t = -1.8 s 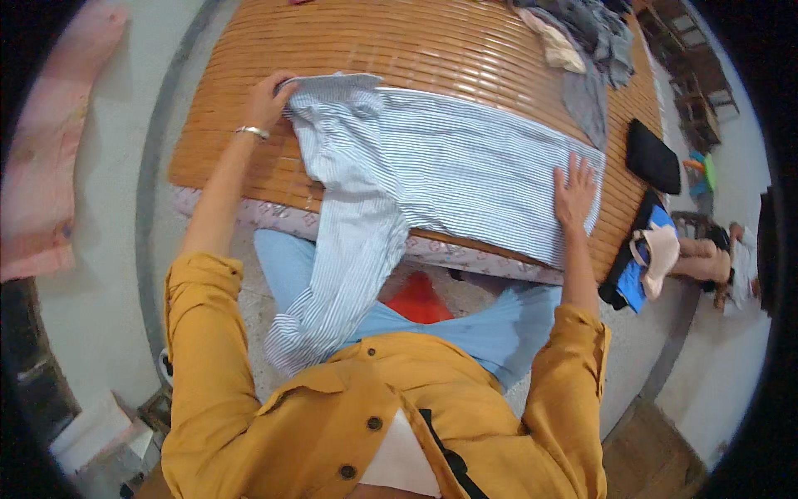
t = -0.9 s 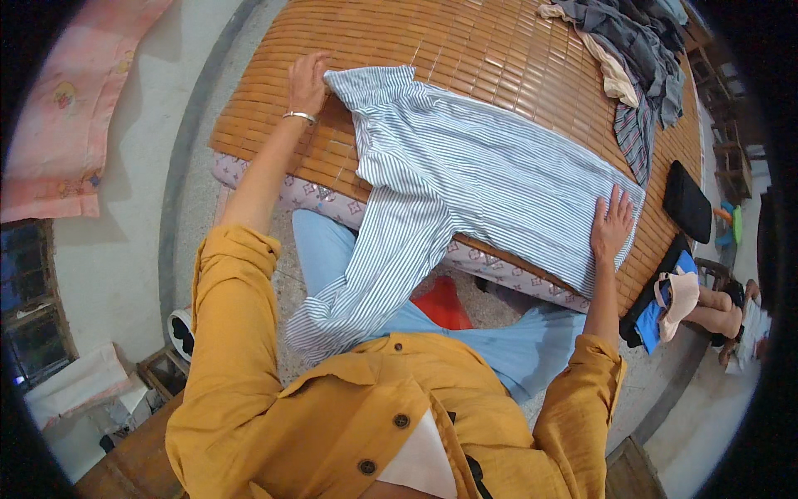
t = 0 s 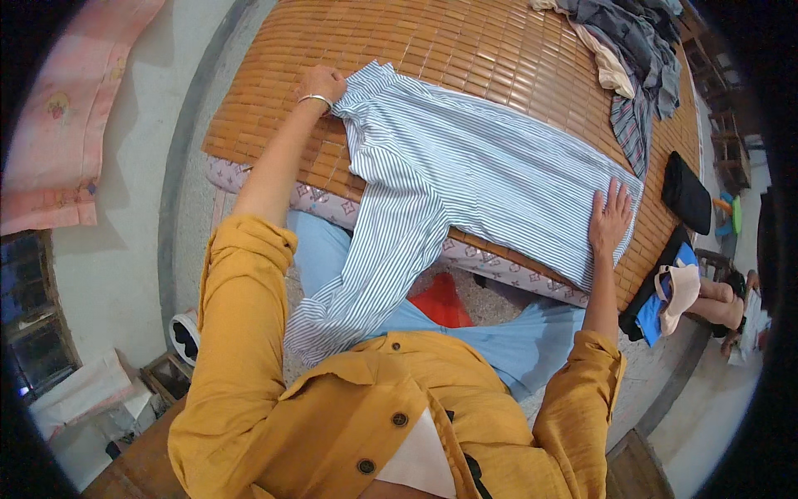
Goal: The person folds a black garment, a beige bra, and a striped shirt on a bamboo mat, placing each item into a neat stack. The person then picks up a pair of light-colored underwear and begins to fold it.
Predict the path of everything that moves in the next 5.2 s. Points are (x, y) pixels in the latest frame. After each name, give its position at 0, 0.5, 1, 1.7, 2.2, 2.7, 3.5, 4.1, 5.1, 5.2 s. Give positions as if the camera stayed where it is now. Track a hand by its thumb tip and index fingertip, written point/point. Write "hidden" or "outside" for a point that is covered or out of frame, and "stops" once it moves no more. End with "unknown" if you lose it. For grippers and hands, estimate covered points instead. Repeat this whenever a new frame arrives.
blue and white striped shirt: (464, 166) (467, 168) (474, 167) (480, 170) stops
left hand: (341, 82)/(338, 78) (420, 96)/(420, 79) (410, 77)/(416, 68) (403, 77)/(401, 72) (393, 75)/(389, 68) (453, 137)/(456, 101) (421, 91)/(431, 75) (412, 108)/(415, 106) (416, 96)/(412, 87) (413, 95)/(408, 86)

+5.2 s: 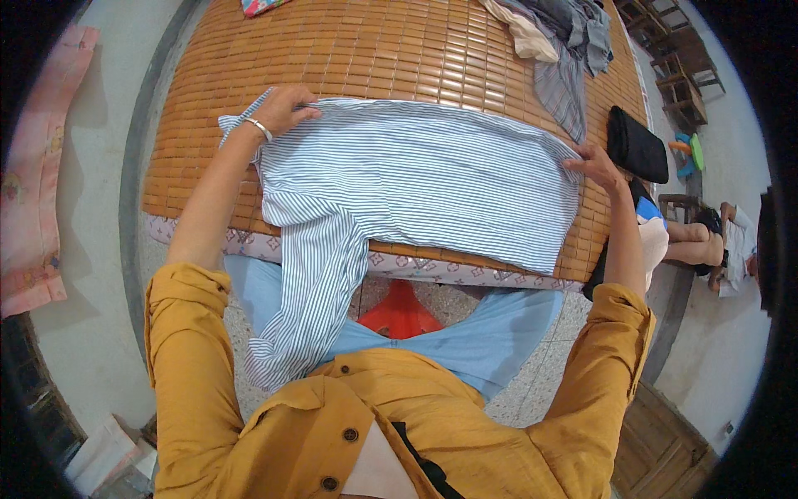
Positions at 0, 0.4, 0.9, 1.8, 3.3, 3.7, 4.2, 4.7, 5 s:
blue and white striped shirt: (401, 173) (402, 168) (398, 167) (389, 164) (400, 192) (379, 245) (381, 257) (396, 211) (411, 169)
left hand: (318, 115)/(313, 106) (321, 98)/(312, 102) (340, 118)/(344, 91) (292, 144)/(293, 114) (297, 266)/(291, 235) (307, 289)/(309, 267) (339, 233)/(347, 209) (316, 156)/(322, 170) (316, 175)/(324, 165)
right hand: (567, 165)/(566, 156) (570, 148)/(574, 148) (538, 140)/(554, 118) (522, 156)/(542, 135) (382, 270)/(375, 268) (381, 334)/(386, 303) (480, 368)/(484, 376) (583, 341)/(585, 355) (558, 196)/(565, 190)

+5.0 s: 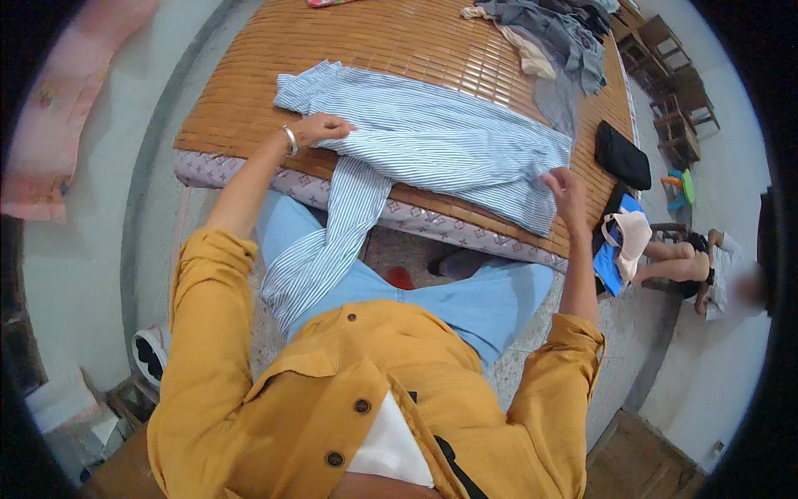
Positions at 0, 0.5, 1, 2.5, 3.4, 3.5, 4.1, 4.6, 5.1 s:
left hand: (352, 133)/(356, 132) (350, 133)/(346, 133) (342, 142)/(347, 131) (393, 166)/(399, 153) (410, 168)/(412, 132) unknown
right hand: (549, 175)/(555, 174) (533, 150)/(539, 163) (567, 132)/(560, 136) (564, 144)/(559, 151) unknown

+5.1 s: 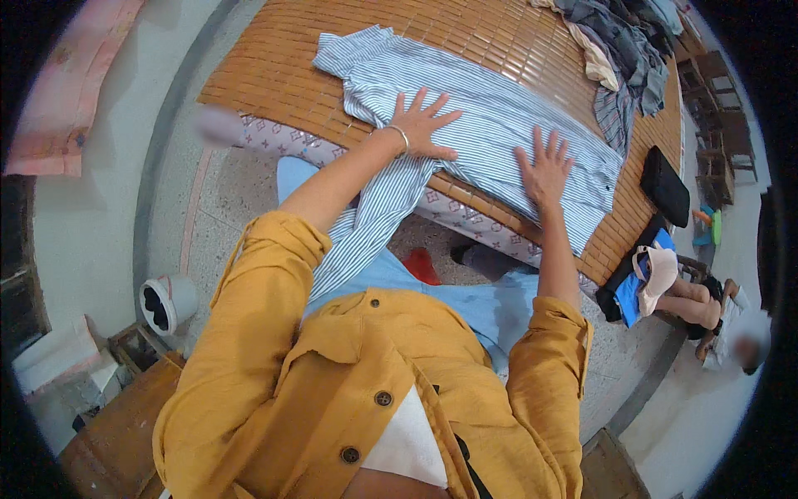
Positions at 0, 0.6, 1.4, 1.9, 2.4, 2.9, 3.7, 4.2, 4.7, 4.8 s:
blue and white striped shirt: (466, 120) (462, 134) (472, 135) (484, 135) (476, 138) (481, 129) stops
right hand: (515, 150)/(536, 127) (330, 289)/(310, 271) (412, 324)/(399, 312) (495, 193)/(491, 189) (457, 215)/(445, 202) (575, 209)/(563, 194) (627, 203)/(623, 202) (633, 207)/(636, 200) stops

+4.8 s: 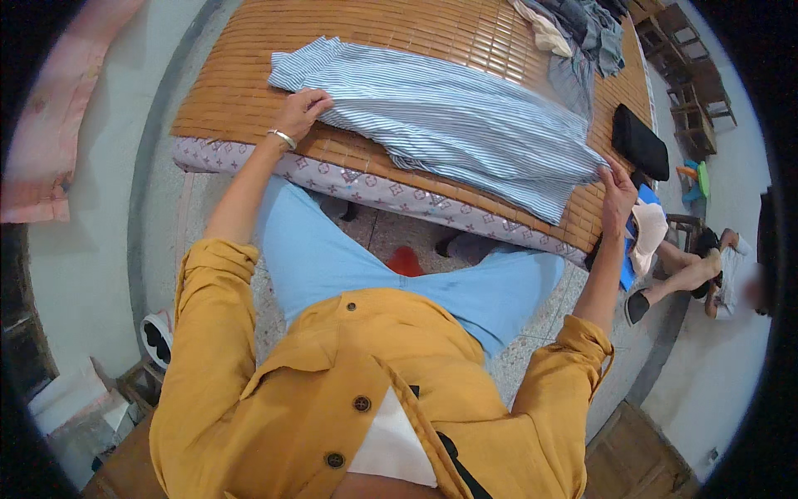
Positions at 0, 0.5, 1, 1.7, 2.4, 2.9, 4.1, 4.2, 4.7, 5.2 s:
left hand: (327, 103)/(326, 102) (326, 103)/(322, 104) (329, 109)/(321, 111) (330, 107)/(322, 111) (333, 106)/(329, 101) (431, 154)/(432, 122) (426, 163)/(433, 134) (436, 164)/(443, 135) (406, 157)/(424, 124) (340, 120)/(330, 93)
right hand: (600, 166)/(603, 154) (607, 142)/(605, 140) (571, 120)/(573, 123) (574, 136)/(575, 136) (465, 142)/(478, 108) (525, 139)/(546, 119) (452, 132)/(465, 104) (452, 132)/(465, 103) unknown

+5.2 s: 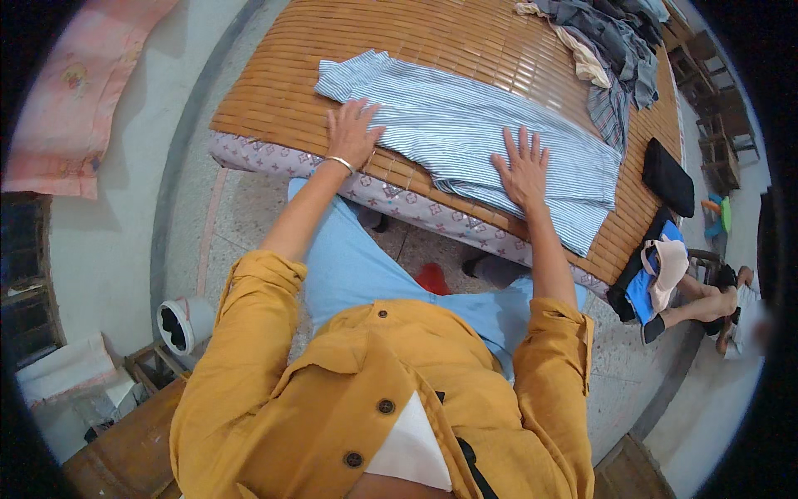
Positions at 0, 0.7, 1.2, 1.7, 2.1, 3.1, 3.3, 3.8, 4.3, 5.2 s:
left hand: (386, 133)/(378, 105) (362, 114)/(342, 99) (362, 109)/(339, 107) (361, 110)/(363, 101) (391, 92)/(391, 73) (461, 185)/(452, 147) (462, 186)/(450, 146) (477, 201)/(467, 155) (474, 206)/(467, 159) unknown
right hand: (493, 156)/(508, 129) (489, 152)/(507, 127) (425, 132)/(449, 105) (450, 108)/(476, 90) (433, 112)/(450, 94) (480, 153)/(450, 136) (476, 156)/(446, 140) (535, 145)/(497, 127) (495, 133)/(499, 136) (527, 125)/(549, 119)

